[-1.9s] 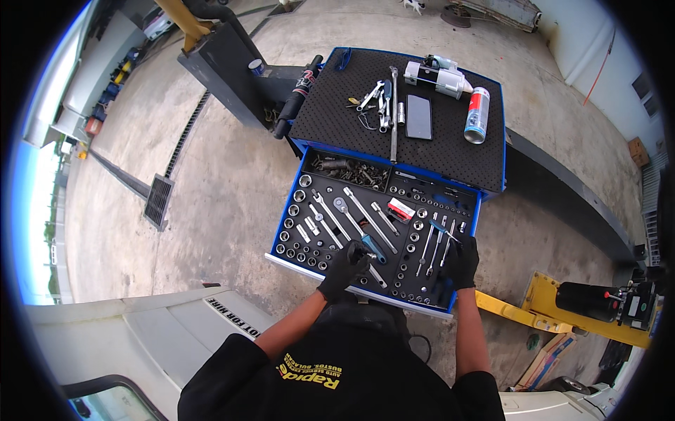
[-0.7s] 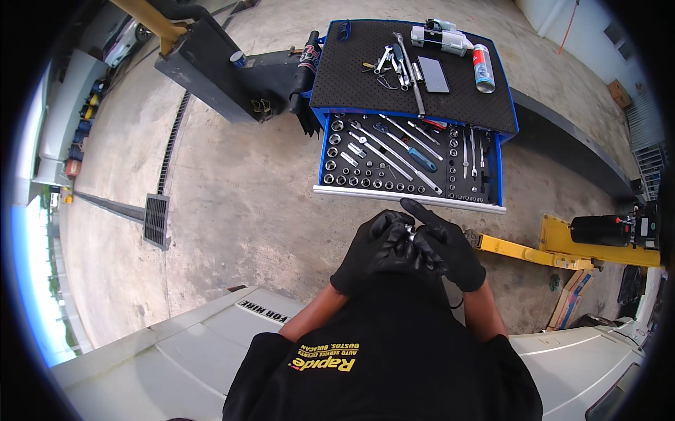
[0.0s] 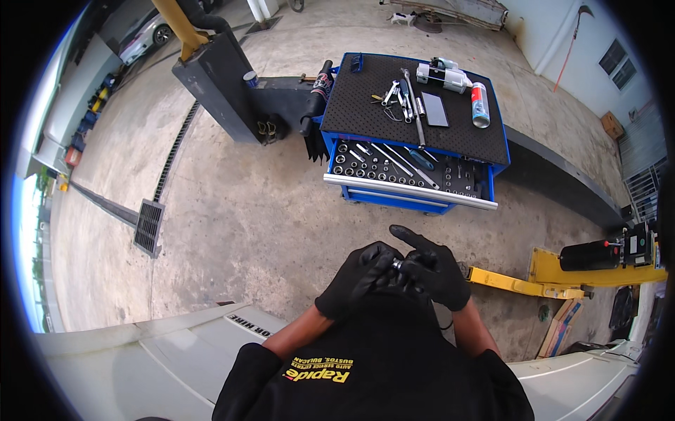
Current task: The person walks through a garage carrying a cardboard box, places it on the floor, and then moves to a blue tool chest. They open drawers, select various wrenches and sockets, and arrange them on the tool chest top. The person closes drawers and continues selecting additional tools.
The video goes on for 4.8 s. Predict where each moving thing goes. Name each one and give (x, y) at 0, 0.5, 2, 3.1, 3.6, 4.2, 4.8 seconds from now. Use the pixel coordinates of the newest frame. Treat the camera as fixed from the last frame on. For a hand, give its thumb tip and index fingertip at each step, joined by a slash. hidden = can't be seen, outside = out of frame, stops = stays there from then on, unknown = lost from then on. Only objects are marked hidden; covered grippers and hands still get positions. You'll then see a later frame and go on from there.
blue tool chest drawer with socket set: (411, 174) (411, 174) (415, 136) hidden hidden hidden hidden
bunch of wrenches and blue-handled ratchets: (400, 98) (400, 98) (401, 100) (400, 70) (403, 90) (366, 86) (397, 94)
small blue-handled ratchet: (405, 269) (421, 206) (439, 152) (431, 99) (427, 101) (425, 104) (401, 88)
small chrome socket: (397, 264) (413, 202) (429, 147) hidden hidden hidden hidden
left hand: (391, 253)/(398, 264) (404, 190)/(414, 200) (401, 84)/(397, 80) (403, 58)/(403, 53) (426, 74)/(435, 72) (367, 61)/(371, 67) (386, 66)/(401, 71)
right hand: (403, 268)/(396, 229) (419, 213)/(406, 188) (445, 153)/(448, 149) (401, 89)/(408, 92) (402, 88)/(407, 88) (397, 91)/(405, 94) (390, 79)/(403, 83)

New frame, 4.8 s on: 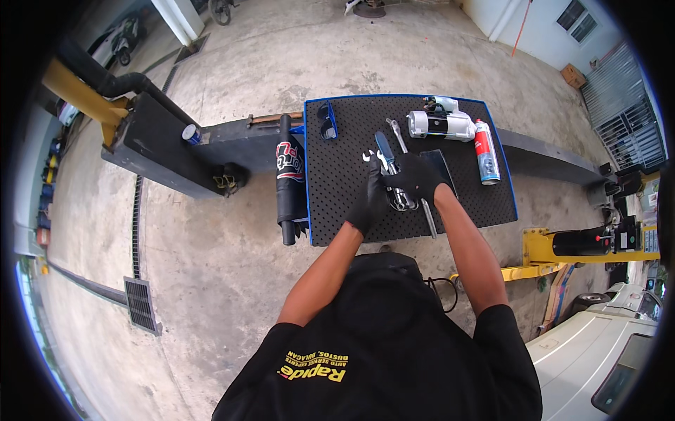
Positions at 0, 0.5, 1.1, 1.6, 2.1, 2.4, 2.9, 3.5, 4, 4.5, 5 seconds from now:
bunch of wrenches and blue-handled ratchets: (388, 177) (384, 187) (376, 190) (383, 195) (382, 193) (380, 193) (378, 193) (379, 192) (378, 192) (377, 193) (348, 201)
long steel breaker bar: (412, 174) (412, 174) (412, 158) (416, 156) (397, 169) (399, 170) (397, 173) (402, 181) (394, 177) (399, 191) (383, 230)
small blue-handled ratchet: (401, 189) (404, 199) (370, 195) (380, 201) (376, 199) (377, 197) (378, 194) (380, 199) (383, 201) (378, 201) hidden
deep chrome socket: (425, 178) (425, 178) (425, 178) (425, 178) (425, 178) (425, 178) (425, 178) (422, 175) (393, 171) (379, 173) (351, 179)
left hand: (376, 158)/(398, 162) (374, 167)/(391, 169) (376, 187)/(383, 176) (386, 183)/(396, 178) (382, 190)/(401, 172) (383, 180)/(400, 172) (378, 173)/(394, 172) (389, 188)/(395, 176) (386, 183)/(398, 181) (381, 178)/(387, 178) (352, 182)/(359, 184)
right hand: (385, 180)/(400, 173) (389, 164)/(390, 158) (424, 214)/(431, 207) (417, 205)/(425, 201) (408, 220)/(413, 205) (405, 221)/(410, 205) (405, 226)/(412, 215) (419, 188)/(427, 184) (393, 184)/(403, 180) (453, 235)/(442, 233) (439, 246)/(425, 243)

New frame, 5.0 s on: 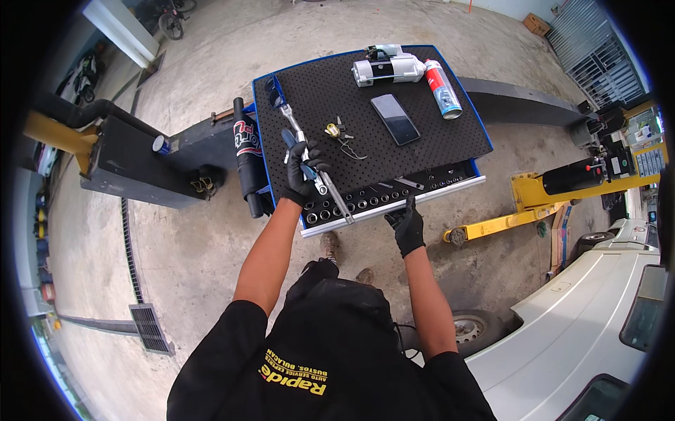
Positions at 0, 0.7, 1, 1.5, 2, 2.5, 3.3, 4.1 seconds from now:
blue tool chest drawer with socket set: (392, 198) (399, 237) stops
long steel breaker bar: (314, 163) (324, 163) (330, 167) (331, 173) (330, 172) (322, 166) (319, 167) (323, 176)
deep chrome socket: (302, 141) (307, 137) hidden hidden hidden (313, 133) (315, 139) (319, 147)
short chrome socket: hidden hidden hidden hidden (378, 275) (444, 290) (428, 247) hidden
left hand: (304, 144)/(311, 144) (308, 139)/(316, 141) (309, 134)/(316, 136) (314, 131)/(322, 133) (314, 132)/(321, 134) (311, 136)/(321, 139) (308, 139)/(319, 145) (312, 148)/(322, 153)
right hand: (414, 196)/(399, 195) (432, 275)/(426, 293) (408, 272)/(414, 275) (385, 265)/(382, 254) (376, 275)/(371, 267) (445, 277)/(441, 276) (432, 246)/(423, 237) (422, 277)/(422, 288)

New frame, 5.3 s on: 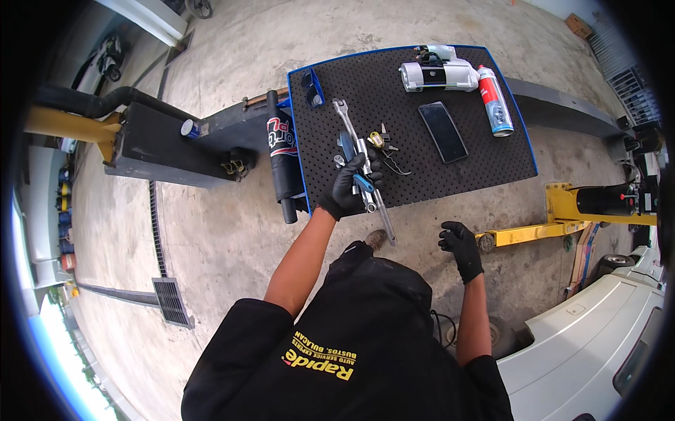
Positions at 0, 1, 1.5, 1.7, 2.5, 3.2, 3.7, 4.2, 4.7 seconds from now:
bunch of wrenches and blue-handled ratchets: (358, 172) (355, 173) (344, 160) (342, 162) (338, 164) (541, 184) (581, 215) (610, 273) (615, 245)
long steel breaker bar: (365, 172) (365, 172) (353, 168) (351, 165) (348, 168) (543, 184) (582, 219) (611, 274) (618, 240)
left hand: (360, 153)/(370, 156) (355, 156)/(365, 157) (352, 150)/(356, 154) (350, 149)/(352, 151) (351, 150)/(352, 152) (539, 214)/(537, 204) (578, 233)/(577, 228) (610, 284)/(607, 279) (620, 255)/(614, 253)
right hand: (446, 233)/(444, 225) (415, 333)/(419, 333) (426, 334)/(427, 332) (456, 335)/(457, 333) (425, 343)/(428, 342) (503, 328)/(500, 329) (458, 337)/(453, 339) (527, 329)/(527, 326) (617, 256)/(617, 252)

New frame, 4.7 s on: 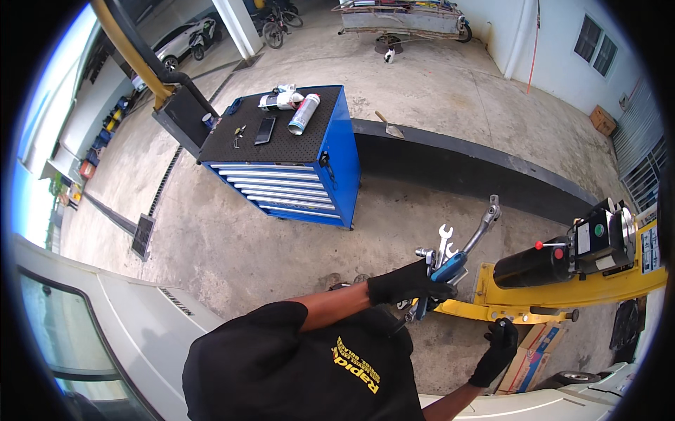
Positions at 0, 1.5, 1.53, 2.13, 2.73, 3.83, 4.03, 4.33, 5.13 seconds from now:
bunch of wrenches and blue-handled ratchets: (440, 274) (218, 143) (222, 143) (239, 136) (249, 139) (245, 141) (245, 142) stops
long steel breaker bar: (451, 267) (220, 135) (223, 136) (237, 133) (246, 137) (241, 134) stops
deep chrome socket: hidden (223, 132) (227, 132) (236, 130) (244, 128) stops
small silver wrench: hidden hidden hidden hidden hidden (266, 104) (282, 86) (289, 78) (290, 78)
left hand: (451, 295)/(445, 294) (223, 139)/(228, 143) (227, 138)/(231, 143) (244, 132)/(248, 135) (249, 138)/(251, 139) (244, 130)/(249, 137) (244, 130)/(248, 137) (242, 132)/(249, 138) (240, 142)/(247, 139)
right hand: (498, 328)/(502, 322) (266, 93)/(270, 92) (265, 92)/(270, 92) (249, 124)/(254, 124) (258, 132)/(262, 130) (261, 105)/(265, 106) (278, 89)/(282, 89) (286, 84)/(291, 89) (286, 83)/(288, 87)

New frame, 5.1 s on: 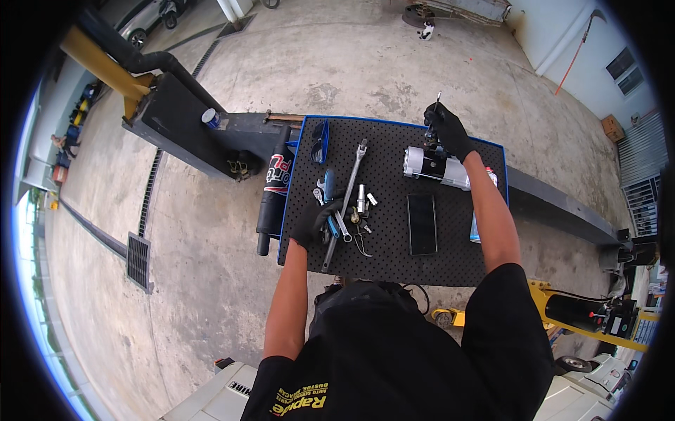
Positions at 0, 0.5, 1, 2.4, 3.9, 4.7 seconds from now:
bunch of wrenches and blue-handled ratchets: (330, 203) (331, 203) (351, 195) (343, 178) (330, 204) (339, 192)
small silver wrench: (437, 104) (420, 106) (438, 103) (428, 102) (432, 102) (435, 102)
left hand: (337, 210)/(342, 198) (338, 203)/(341, 196) (348, 197)/(339, 194) (345, 186)/(340, 182) (365, 178)/(354, 161) (434, 129)/(431, 132)

